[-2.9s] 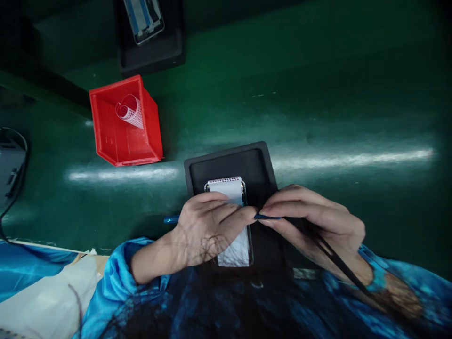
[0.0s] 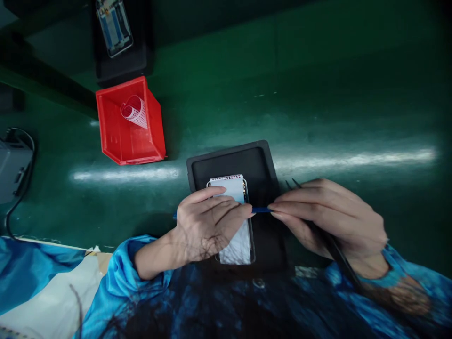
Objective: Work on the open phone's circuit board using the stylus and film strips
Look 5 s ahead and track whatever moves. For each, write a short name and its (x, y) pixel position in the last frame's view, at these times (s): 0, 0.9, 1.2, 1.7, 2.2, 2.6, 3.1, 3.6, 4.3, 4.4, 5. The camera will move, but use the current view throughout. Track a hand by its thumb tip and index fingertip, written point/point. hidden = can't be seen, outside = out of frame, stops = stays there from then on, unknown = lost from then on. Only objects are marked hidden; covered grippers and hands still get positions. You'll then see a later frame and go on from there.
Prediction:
blue film strip: (258, 210) (262, 209) (259, 212) (266, 208) (260, 211) (266, 205) (262, 206) (270, 208) (287, 199) (286, 199) (330, 210)
black tweezers: (326, 239) (332, 245) (319, 239) (333, 242) (310, 244) (329, 241) (308, 242) (331, 237) (354, 233) (354, 233) (324, 255)
left hand: (241, 220)/(250, 212) (243, 217)/(253, 211) (244, 220)/(250, 216) (248, 217)/(256, 209) (248, 218)/(257, 215) (245, 213)/(256, 212) (245, 216)/(258, 211) (246, 216)/(258, 211) (242, 213)/(255, 203) (242, 213)/(255, 203) (249, 224)/(260, 220)
right hand: (275, 216)/(275, 212) (278, 218)/(281, 214) (268, 221)/(269, 211) (282, 218)/(284, 212) (281, 217)/(266, 212) (288, 215)/(281, 209) (285, 213)/(269, 207) (295, 213)/(283, 204) (300, 205)/(300, 199) (301, 204)/(300, 199) (288, 227)/(269, 216)

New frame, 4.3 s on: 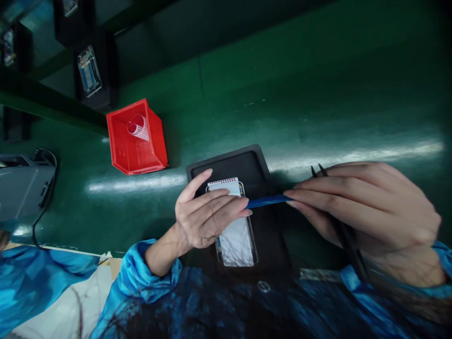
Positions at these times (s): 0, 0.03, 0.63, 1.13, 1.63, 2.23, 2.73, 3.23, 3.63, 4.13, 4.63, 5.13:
blue film strip: (277, 199) (277, 199) (315, 207) (276, 218) (319, 171) (255, 194) (252, 221) (248, 258) (241, 239) (226, 220) (231, 219) (231, 218)
black tweezers: (342, 228) (341, 228) (312, 249) (324, 243) outside (350, 237) (362, 261) (381, 299) (333, 266) (332, 241) (332, 218) (326, 218)
white sticker sheet: (232, 223) (232, 223) (232, 223) (232, 223) (232, 223) (241, 254) (235, 260) (229, 267) (239, 261) (234, 254) (238, 251) (238, 251)
left hand: (237, 214)/(246, 203) (237, 214)/(246, 204) (244, 223)/(253, 219) (236, 225)/(246, 222) (211, 202)/(209, 183) (227, 262)/(241, 263) unknown
right hand: (293, 204)/(289, 198) (293, 203)/(290, 198) (278, 224)/(261, 215) (281, 222)/(277, 207) (387, 181)/(364, 176) (304, 207)/(297, 196) unknown

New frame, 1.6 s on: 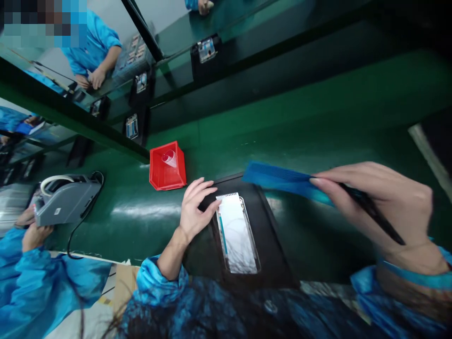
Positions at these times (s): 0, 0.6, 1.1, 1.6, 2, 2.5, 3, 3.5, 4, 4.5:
blue film strip: (286, 182) (249, 198) (246, 213) (242, 232) (240, 227) (231, 219) (236, 221) (236, 221) (239, 228) (235, 221)
black tweezers: (369, 207) (311, 224) (311, 232) (309, 242) (293, 234) (292, 220) (291, 207) (287, 206) (280, 201) (288, 208)
white sticker sheet: (236, 233) (245, 254) (240, 258) (235, 263) (245, 263) (241, 260) (246, 260) (245, 260) (248, 266) (246, 260)
left hand: (220, 203)/(219, 191) (230, 243)/(238, 239) unknown
right hand: (317, 185)/(313, 185) (280, 205)/(277, 199) unknown

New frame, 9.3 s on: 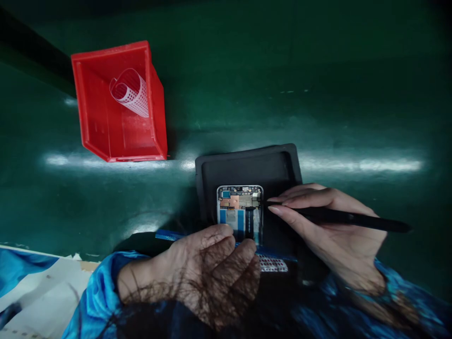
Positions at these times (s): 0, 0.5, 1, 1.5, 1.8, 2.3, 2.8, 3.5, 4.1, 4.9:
blue film strip: hidden hidden (224, 246) (227, 246) (226, 244) (226, 246) (227, 244) (245, 246) stops
black tweezers: (335, 217) (337, 218) (338, 225) (336, 218) (315, 251) (337, 210) (326, 220) (320, 193) (326, 200) (327, 201)
white sticker sheet: hidden hidden (267, 265) (268, 264) (268, 263) (268, 264) (268, 262) (253, 289) (263, 280) (290, 250)
right hand: (273, 211)/(287, 209) (272, 214)/(286, 211) (270, 217)/(284, 214) (271, 212)/(283, 211) (267, 226)/(268, 222) (273, 208)/(285, 204) (264, 214)/(272, 209) (267, 202)/(275, 197) (274, 207)/(277, 202) (268, 207)/(275, 202)

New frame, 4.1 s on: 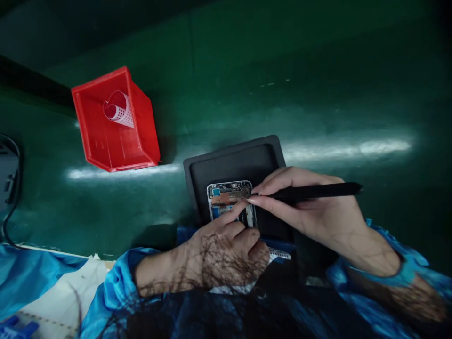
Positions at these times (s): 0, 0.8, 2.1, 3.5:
black tweezers: (307, 192) (308, 193) (338, 211) (321, 219)
white sticker sheet: (253, 273) (278, 244) (259, 258) (264, 248)
left hand: (256, 250)/(255, 250) (273, 251)/(263, 244) (247, 251)/(254, 246) (245, 258)/(254, 247)
right hand: (257, 203)/(262, 197) (254, 203)/(259, 197) (283, 211)/(294, 214) (274, 210)/(280, 219)

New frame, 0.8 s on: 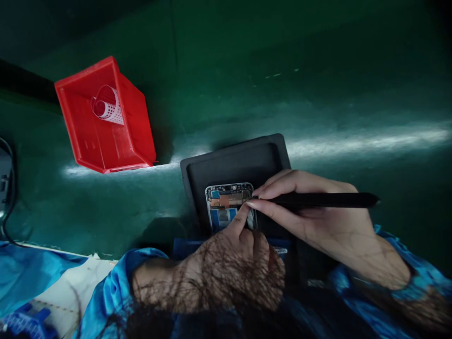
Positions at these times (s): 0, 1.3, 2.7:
black tweezers: (315, 200) (348, 222) (329, 229)
white sticker sheet: (280, 251) (260, 265) (264, 255)
left hand: (274, 259)/(263, 250) (247, 257)/(254, 252) (244, 265)/(255, 253)
right hand: (255, 208)/(260, 202) (286, 218)/(299, 223) (276, 216)/(283, 227)

